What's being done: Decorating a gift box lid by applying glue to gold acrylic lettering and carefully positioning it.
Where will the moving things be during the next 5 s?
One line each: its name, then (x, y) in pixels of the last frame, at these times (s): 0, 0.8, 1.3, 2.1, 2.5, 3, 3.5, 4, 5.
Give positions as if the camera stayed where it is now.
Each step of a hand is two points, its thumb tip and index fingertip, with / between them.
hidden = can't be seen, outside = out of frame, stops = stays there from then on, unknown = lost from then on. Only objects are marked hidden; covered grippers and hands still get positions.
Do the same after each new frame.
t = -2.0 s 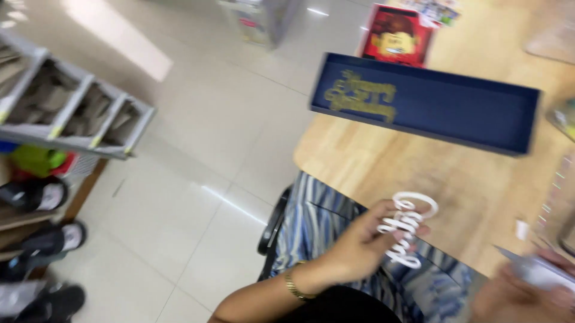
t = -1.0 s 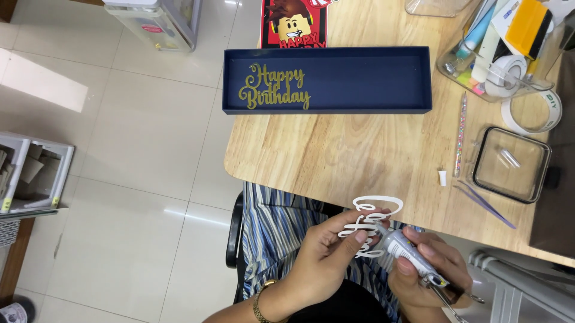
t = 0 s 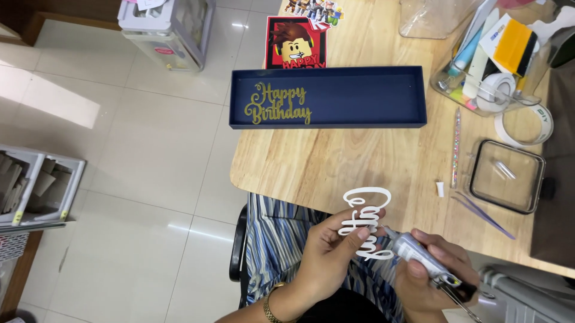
gold acrylic 'Cathy' lettering with white back: (367, 223) (371, 220) (377, 223) (378, 226) (379, 225) (380, 229) (379, 226) (377, 225) (375, 220)
silver glue tube with binder clip: (420, 257) (411, 260) (399, 263) (425, 258) (402, 265) (417, 260) (418, 268) (409, 263) (398, 270)
left hand: (367, 229)/(378, 210) (367, 235)/(377, 205) (370, 238)/(382, 213) (371, 239)/(383, 212) (373, 241)/(386, 215) (374, 242)/(386, 219) (371, 239)/(383, 213) (373, 242)/(384, 214) (367, 254)/(379, 210)
right hand: (419, 260)/(438, 252) (406, 263)/(427, 257) (393, 266)/(415, 258) (421, 250)/(434, 248) (399, 265)/(418, 258) (415, 258)/(435, 254) (416, 266)/(438, 261) (402, 262)/(421, 256) (391, 269)/(409, 261)

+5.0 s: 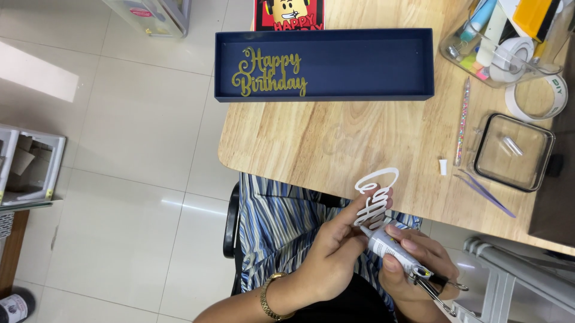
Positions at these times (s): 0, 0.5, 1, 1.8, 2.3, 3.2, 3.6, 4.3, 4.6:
gold acrylic 'Cathy' lettering with white back: (375, 202) (375, 201) (377, 205) (377, 206) (372, 200) (399, 207) (432, 208) (405, 224) (409, 232)
silver glue tube with binder clip: (397, 254) (407, 253) (403, 253) (409, 253) (459, 236) (473, 230) (468, 235) (541, 277) (492, 302)
left hand: (365, 238)/(380, 192) (367, 231)/(379, 188) (367, 233)/(381, 193) (356, 220)/(381, 191) (345, 207)/(374, 184) (395, 232)/(338, 170) (430, 229)/(413, 190) (367, 244)/(403, 175) (372, 249)/(410, 186)
right hand: (390, 253)/(408, 244) (401, 250)/(419, 242) (399, 253)/(420, 245) (403, 249)/(419, 242) (480, 231)/(451, 225) (496, 223)/(467, 219) (497, 225)/(472, 213) outside/(546, 253) (507, 311)/(502, 280)

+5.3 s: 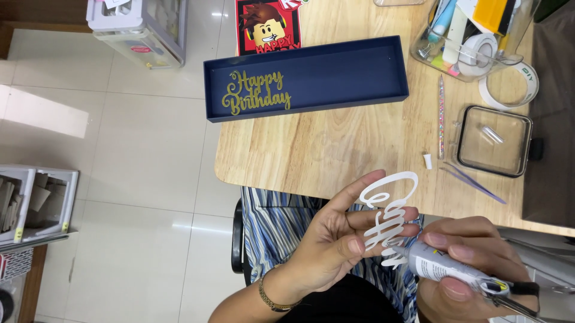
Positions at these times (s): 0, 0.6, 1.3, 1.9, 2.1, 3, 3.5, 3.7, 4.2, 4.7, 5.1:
gold acrylic 'Cathy' lettering with white back: (388, 220) (393, 219) (390, 215) (384, 211) (384, 210) (387, 209) (385, 207) (384, 205) (382, 204) (377, 205) (375, 206)
silver glue tube with binder clip: (449, 268) (466, 270) (468, 257) (449, 265) (446, 264) (450, 263) (452, 270) (452, 269) (455, 268) (465, 264) (471, 259)
left hand: (358, 245)/(381, 175) (363, 245)/(385, 174) (360, 234)/(382, 173) (360, 234)/(376, 170) (360, 236)/(376, 171) (364, 235)/(377, 171) (363, 232)/(374, 168) (362, 232)/(373, 167) (362, 232)/(370, 166) (356, 233)/(366, 168) (354, 233)/(364, 168)
right hand: (447, 273)/(454, 249) (468, 278)/(469, 251) (473, 263)/(478, 240) (449, 272)/(450, 253) (446, 267)/(448, 249) (450, 267)/(455, 251) (449, 271)/(450, 257) (450, 270)/(454, 254) (452, 266)/(453, 252) (464, 264)/(464, 245) (473, 257)/(474, 241)

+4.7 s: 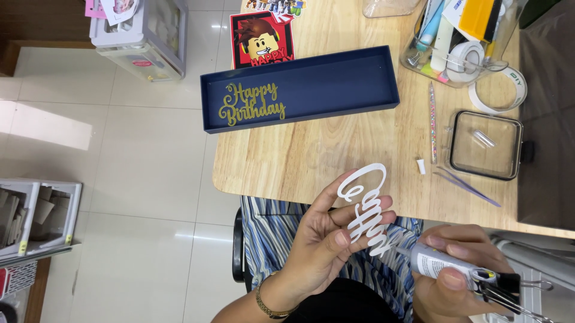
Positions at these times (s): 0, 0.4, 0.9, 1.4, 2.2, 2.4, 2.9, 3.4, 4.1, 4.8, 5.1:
gold acrylic 'Cathy' lettering with white back: (366, 210) (364, 211) (367, 214) (363, 210) (360, 204) (342, 196) (291, 177) (325, 188) (360, 223) (356, 233) (349, 242)
silver glue tube with binder clip: (447, 266) (453, 262) (458, 256) (453, 260) (458, 263) (480, 212) (452, 199) (453, 192) stops
left hand: (344, 238)/(356, 174) (342, 238)/(354, 174) (343, 240)/(357, 176) (340, 236)/(353, 174) (339, 229)/(350, 172) (322, 215)/(335, 171) (267, 181)/(287, 162) (314, 207)/(318, 160) (327, 242)/(364, 181) (325, 248)/(367, 192) (322, 259)/(367, 215)
right hand: (450, 267)/(453, 248) (460, 260)/(462, 244) (466, 253)/(476, 244) (461, 259)/(464, 245) (477, 278)/(454, 242) (510, 212)/(472, 200) (441, 195)/(467, 213) (476, 191)/(482, 192) (371, 238)/(333, 260) (377, 241)/(332, 259) (368, 245)/(325, 254)

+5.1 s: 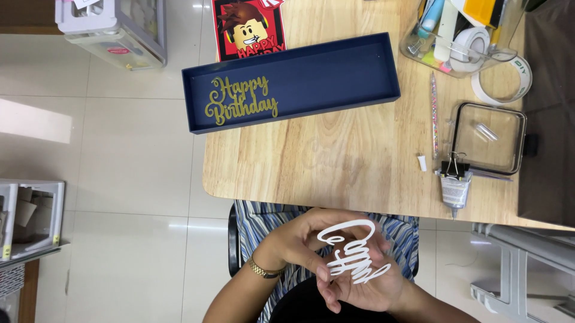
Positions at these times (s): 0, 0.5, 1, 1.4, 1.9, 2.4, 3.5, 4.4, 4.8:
gold acrylic 'Cathy' lettering with white back: (352, 251) (346, 261) (333, 273) (361, 248) (360, 196) (347, 173) (341, 165) (347, 163) (349, 161)
clear acrylic 'Cathy' backing piece: (335, 159) (335, 159) (335, 159) (335, 159) (347, 174) (343, 168) (341, 166) (351, 173) (352, 170)
left hand: (326, 276)/(371, 225) (317, 278)/(364, 251) (306, 288)/(347, 269) (306, 195)/(310, 165) (319, 202)/(317, 174) (315, 174)/(311, 167) (321, 176)/(319, 163) (350, 166)/(345, 141) (353, 164)/(342, 147)
right hand: (371, 251)/(326, 261) (366, 261)/(320, 261) (353, 268)/(315, 270) (374, 255)/(351, 238) (360, 208)/(369, 187) (350, 179)/(353, 162) (347, 171)/(352, 160) (348, 169)/(355, 156) (350, 168)/(356, 155)

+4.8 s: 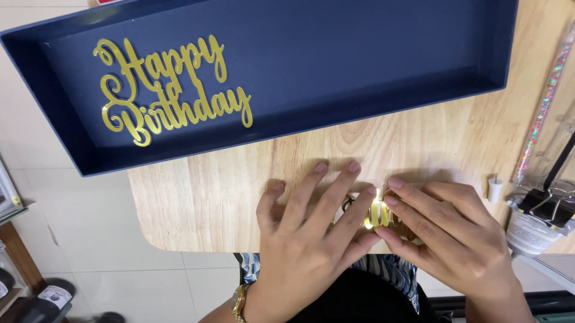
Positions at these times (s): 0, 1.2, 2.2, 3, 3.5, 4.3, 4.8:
gold acrylic 'Cathy' lettering with white back: (380, 213) (333, 281) (342, 321) outside outside outside outside
clear acrylic 'Cathy' backing piece: (380, 214) (334, 285) outside outside outside outside outside
left hand: (390, 229)/(369, 189) (339, 281)/(344, 275) (352, 316)/(350, 320) outside outside outside outside
right hand: (378, 219)/(391, 198) (342, 296)/(355, 283) (360, 315)/(351, 309) outside outside outside outside

